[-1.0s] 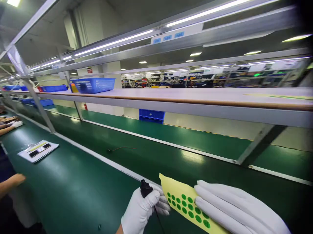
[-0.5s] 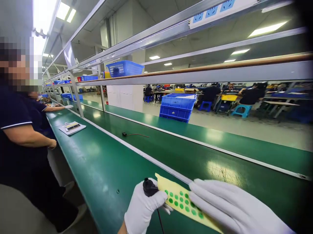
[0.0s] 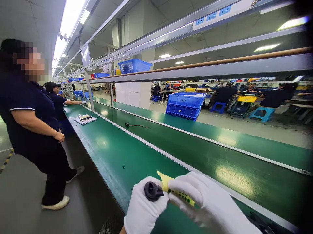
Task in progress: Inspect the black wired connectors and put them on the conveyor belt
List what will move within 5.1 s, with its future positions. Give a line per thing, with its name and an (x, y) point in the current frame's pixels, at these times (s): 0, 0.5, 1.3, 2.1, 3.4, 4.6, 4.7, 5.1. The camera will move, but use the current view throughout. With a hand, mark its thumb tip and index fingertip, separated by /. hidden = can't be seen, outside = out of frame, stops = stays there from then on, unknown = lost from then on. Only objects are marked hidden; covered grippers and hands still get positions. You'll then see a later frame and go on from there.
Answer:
black wired connector: (153, 191) (165, 209) (154, 169) (178, 212) (191, 227) (197, 233) outside (193, 231)
yellow sheet of green dot stickers: (178, 190) (186, 204) (167, 189) (179, 201) stops
round green sticker: hidden hidden hidden (198, 212) outside hidden hidden hidden
left hand: (165, 194)/(162, 193) (179, 213)/(172, 212) (160, 169)/(157, 172) (193, 213)/(192, 215) (202, 230)/(199, 219) (204, 229)/(205, 229) (202, 229)/(206, 232) outside/(206, 233)
right hand: (171, 188)/(168, 189) (185, 210)/(191, 216) (200, 184)/(202, 199) (205, 216)/(201, 217) outside unknown

